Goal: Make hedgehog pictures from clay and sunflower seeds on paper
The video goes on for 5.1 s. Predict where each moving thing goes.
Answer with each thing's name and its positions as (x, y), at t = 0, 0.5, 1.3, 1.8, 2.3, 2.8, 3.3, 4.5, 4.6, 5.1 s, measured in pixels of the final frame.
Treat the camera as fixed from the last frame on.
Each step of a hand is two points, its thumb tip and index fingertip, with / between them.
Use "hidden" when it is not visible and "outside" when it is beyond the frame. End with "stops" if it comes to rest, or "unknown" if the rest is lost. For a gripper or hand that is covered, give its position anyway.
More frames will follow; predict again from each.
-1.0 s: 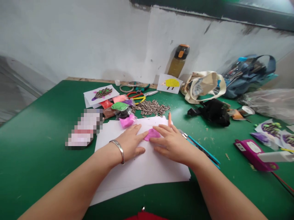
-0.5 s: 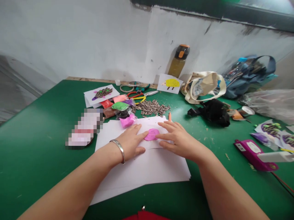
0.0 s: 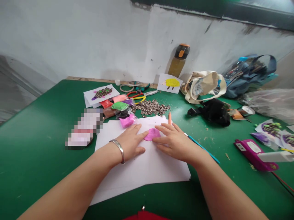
left hand: (143, 149)/(148, 132) (142, 149)/(148, 132) (143, 149)/(147, 132) (143, 149)/(147, 131) (141, 147)/(144, 129) (142, 147)/(143, 129) (142, 148)/(143, 129) (141, 148)/(145, 130) stops
right hand: (159, 145)/(153, 143) (164, 140)/(156, 137) (156, 145)/(152, 137) (152, 146)/(150, 133) (151, 144)/(150, 129) (145, 147)/(145, 130) (143, 148)/(142, 131) (148, 151)/(145, 139) stops

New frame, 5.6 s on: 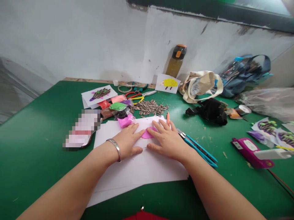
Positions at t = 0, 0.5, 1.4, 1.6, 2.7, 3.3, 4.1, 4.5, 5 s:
right hand: (148, 145)/(147, 130) (149, 145)/(149, 129) (145, 153)/(146, 130) (145, 152)/(147, 130) (145, 147)/(143, 132) (144, 148)/(143, 134) (155, 139)/(148, 127) (152, 152)/(145, 138) (155, 152)/(149, 136)

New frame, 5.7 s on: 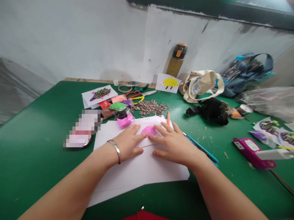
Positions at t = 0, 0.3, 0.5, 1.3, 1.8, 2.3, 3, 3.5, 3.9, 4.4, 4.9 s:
left hand: (141, 149)/(147, 133) (141, 151)/(147, 136) (141, 153)/(149, 136) (143, 153)/(148, 138) (143, 154)/(148, 137) (143, 154)/(148, 137) (142, 152)/(148, 137) (140, 150)/(146, 137) (141, 151)/(144, 139) (137, 144)/(140, 135) (137, 145)/(141, 133)
right hand: (154, 153)/(149, 138) (154, 151)/(149, 137) (157, 149)/(152, 132) (156, 144)/(153, 130) (153, 149)/(150, 133) (155, 144)/(154, 129) (151, 144)/(150, 128) (148, 146)/(147, 129) (145, 144)/(145, 129) (142, 151)/(141, 132) (140, 148)/(141, 130)

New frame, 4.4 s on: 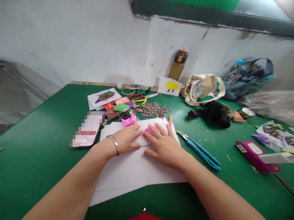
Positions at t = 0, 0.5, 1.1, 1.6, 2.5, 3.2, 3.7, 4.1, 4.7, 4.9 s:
right hand: (145, 152)/(144, 133) (143, 148)/(144, 131) (144, 147)/(143, 134) (144, 145)/(143, 133) (149, 146)/(146, 136) (159, 136)/(153, 128) (165, 135)/(156, 127) (165, 136)/(155, 132) (163, 138)/(151, 132) (164, 138)/(151, 132)

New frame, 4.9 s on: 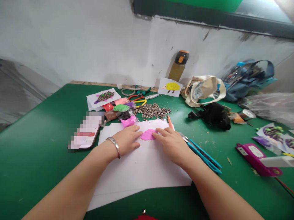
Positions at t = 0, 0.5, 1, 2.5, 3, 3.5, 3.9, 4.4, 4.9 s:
bag of pink clay: (129, 122) (129, 122) (129, 122) (129, 122) (129, 122) (129, 122) (133, 122) (139, 125) (130, 123)
left hand: (138, 143)/(141, 139) (139, 144)/(142, 138) (138, 144)/(141, 139) (138, 143)/(141, 138) (138, 143)/(142, 137) (140, 140)/(138, 140) (132, 126)/(135, 120) (136, 127)/(141, 122) (124, 116)/(125, 108)
right hand: (164, 140)/(151, 134) (164, 141)/(152, 135) (167, 142)/(155, 137) (165, 142)/(151, 136) (159, 138)/(148, 133) (162, 138)/(153, 134) (158, 129)/(148, 128) (152, 127)/(145, 125) (152, 127)/(146, 129)

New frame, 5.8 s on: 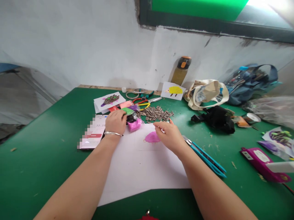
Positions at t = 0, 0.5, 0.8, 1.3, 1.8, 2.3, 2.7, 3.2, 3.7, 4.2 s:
bag of purple clay: (134, 108) (134, 108) (134, 108) (133, 108) (143, 112) (144, 123) (145, 124) (145, 125) (144, 126) (141, 124)
left hand: (126, 115)/(127, 114) (121, 114)/(123, 114) (126, 116)/(128, 119) (126, 117)/(128, 121) (142, 123)/(138, 109) (146, 127)/(146, 116) (147, 128)/(148, 117) (147, 129)/(149, 119) (146, 128)/(149, 118) (143, 126)/(145, 120)
right hand: (159, 127)/(152, 129) (157, 127)/(152, 130) (144, 110)/(140, 112) (138, 107)/(137, 108) (150, 111)/(148, 112) (150, 125)/(146, 121) (149, 126)/(147, 124) (148, 128)/(145, 128) (147, 128)/(145, 130) (147, 130)/(147, 130)

